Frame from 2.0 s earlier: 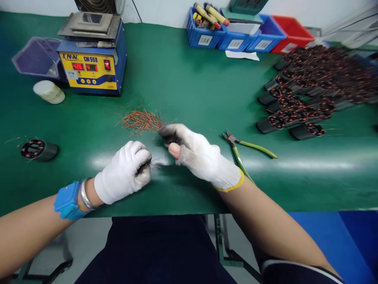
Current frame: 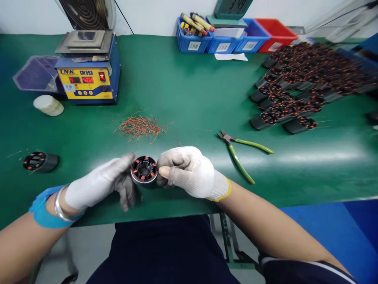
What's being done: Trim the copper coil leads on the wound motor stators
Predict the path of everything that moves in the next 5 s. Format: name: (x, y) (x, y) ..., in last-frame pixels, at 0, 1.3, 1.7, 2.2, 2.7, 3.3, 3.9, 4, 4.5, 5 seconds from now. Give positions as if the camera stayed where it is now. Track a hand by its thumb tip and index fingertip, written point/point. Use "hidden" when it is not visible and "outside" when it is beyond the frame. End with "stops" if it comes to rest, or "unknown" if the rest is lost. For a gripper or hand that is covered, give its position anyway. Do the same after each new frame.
black stator with copper coils: (145, 171) (111, 143) (145, 170) (140, 172) (163, 175) (160, 172) (145, 172) (146, 171) (140, 169) (140, 166)
green-handled cutting pliers: (236, 148) (236, 148) (236, 148) (236, 148) (236, 148) (236, 148) (236, 148) (236, 148) (238, 148) (177, 200)
left hand: (133, 158)/(142, 174) (123, 145)/(116, 128) (154, 179)/(143, 165) (151, 176)/(141, 170) (153, 183)/(142, 177) (162, 175)/(166, 162) (148, 171)/(150, 175) (150, 169)/(149, 173) (144, 166)/(143, 172) (146, 164)/(145, 168)
right hand: (157, 174)/(163, 181) (154, 142)/(154, 137) (155, 157)/(165, 127) (154, 168)/(160, 177) (201, 178)/(199, 140) (187, 196)/(180, 144) (240, 170)/(252, 138) (241, 168)/(249, 138) (233, 153)/(238, 134) (178, 225)/(157, 197)

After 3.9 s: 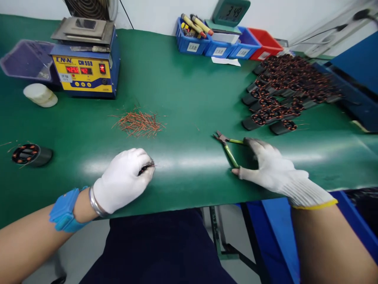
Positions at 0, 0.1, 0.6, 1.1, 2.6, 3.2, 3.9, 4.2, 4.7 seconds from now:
black stator with copper coils: (145, 167) (146, 167) (140, 164) (141, 161) (145, 170) (155, 151) (159, 142) (156, 142) (157, 140)
green-handled cutting pliers: (230, 147) (230, 147) (235, 145) (183, 191) (193, 174) stops
left hand: (149, 166)/(150, 170) (151, 164)/(149, 168) (145, 161)/(144, 167) (147, 159)/(145, 164) (147, 169)/(155, 151) (145, 162)/(136, 154) (115, 135)/(116, 145) (145, 148)/(142, 157) (113, 132)/(113, 149)
right hand: (233, 166)/(243, 137) (234, 165)/(242, 138) (228, 150)/(232, 133) (180, 216)/(158, 191) (149, 167)/(145, 154) (155, 157)/(147, 135) (156, 141)/(151, 127) (155, 142)/(151, 125) (156, 141)/(152, 124)

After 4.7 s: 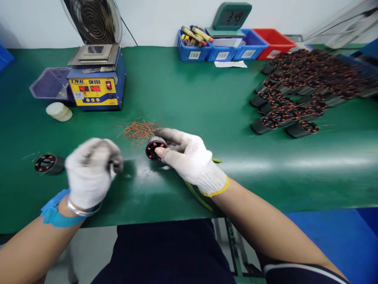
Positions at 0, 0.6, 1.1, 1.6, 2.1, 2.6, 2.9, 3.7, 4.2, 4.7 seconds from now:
black stator with copper coils: (157, 148) (157, 149) (159, 147) (142, 167) (141, 168) (139, 172) stops
green-handled cutting pliers: (193, 183) (193, 183) (193, 183) (193, 183) (193, 183) (193, 183) (181, 173) (194, 163) (161, 157) (167, 153)
left hand: (114, 143)/(114, 159) (124, 162)/(118, 172) (148, 167)/(141, 141) (135, 177)/(142, 160) (149, 155)/(149, 156) (139, 169)/(137, 158) (139, 168)/(144, 152) (138, 164)/(141, 136) stops
right hand: (154, 150)/(152, 133) (155, 153)/(152, 135) (156, 140)/(157, 132) (149, 189)/(148, 161) (134, 184)/(143, 162) (154, 197)/(159, 182) (174, 190)/(179, 147) (199, 169)/(191, 146) (176, 164)/(162, 142) (173, 156)/(165, 143)

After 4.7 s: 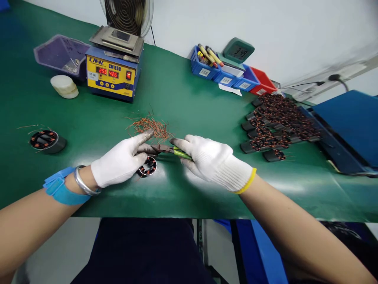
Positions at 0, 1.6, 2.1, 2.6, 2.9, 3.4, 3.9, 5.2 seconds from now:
black stator with copper coils: (147, 166) (168, 157) (220, 151) (259, 147) stops
black stator with copper coils: (48, 141) hidden hidden (59, 140) (145, 165) (156, 163) (154, 162) (153, 167)
green-handled cutting pliers: (180, 153) (172, 173) (257, 149) (240, 165) (241, 168) stops
left hand: (149, 156)/(153, 131) (124, 125)/(113, 92) unknown
right hand: (182, 157)/(174, 144) (173, 176)/(170, 155) (255, 152)/(264, 146) (231, 167)/(236, 162) (185, 184)/(182, 166) (163, 165)/(164, 164) (157, 158)/(158, 156) (165, 179)/(161, 162)

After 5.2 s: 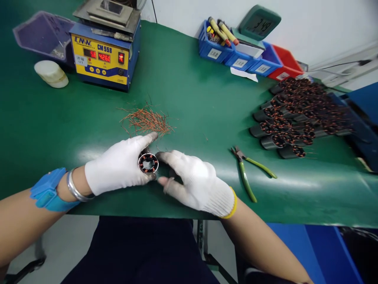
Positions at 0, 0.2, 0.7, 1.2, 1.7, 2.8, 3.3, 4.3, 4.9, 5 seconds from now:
black stator with copper coils: (148, 163) (146, 162) (150, 169) (152, 171) (153, 171) (159, 165) (158, 167) (159, 159) (155, 158) (153, 162)
left hand: (153, 170)/(156, 134) (157, 177)/(154, 146) (151, 170)/(155, 166) (151, 169)/(156, 170) (151, 176)/(157, 166) (154, 167)/(147, 157) (147, 186)/(151, 187) (149, 135)/(147, 147) unknown
right hand: (159, 177)/(157, 158) (157, 173)/(156, 160) (169, 173)/(160, 173) (191, 171)/(181, 167) (155, 173)/(162, 177) (174, 162)/(173, 165) (174, 163)/(172, 163) (173, 158)/(173, 161) (166, 165)/(171, 165) (169, 162)/(171, 164)

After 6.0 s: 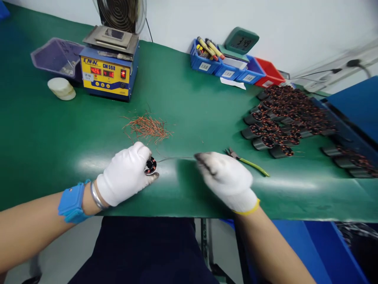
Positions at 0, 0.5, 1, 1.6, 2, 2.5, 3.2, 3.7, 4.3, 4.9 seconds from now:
black stator with copper coils: (149, 166) (145, 162) (145, 164) (144, 165) (143, 165) (143, 164) (152, 172) (160, 154) (161, 150) (162, 141)
green-handled cutting pliers: (242, 163) (241, 165) (239, 169) (180, 172) (178, 168) (178, 170) (165, 147) (179, 138) (185, 134) (191, 132)
left hand: (155, 171)/(146, 161) (152, 164)/(148, 159) (150, 156)/(147, 163) (152, 153)/(153, 155) (152, 154)/(154, 155) (154, 154)/(152, 154) (154, 172)/(157, 158) (151, 167)/(135, 167) (146, 153)/(140, 156) (137, 132)/(135, 136)
right hand: (203, 163)/(197, 158) (238, 184)/(253, 160) (240, 174)/(240, 166) (182, 186)/(180, 173) (182, 182)/(182, 171) (176, 180)/(179, 178) (155, 166)/(161, 158) (160, 158)/(166, 147) (165, 151)/(170, 141) (166, 143)/(172, 136)

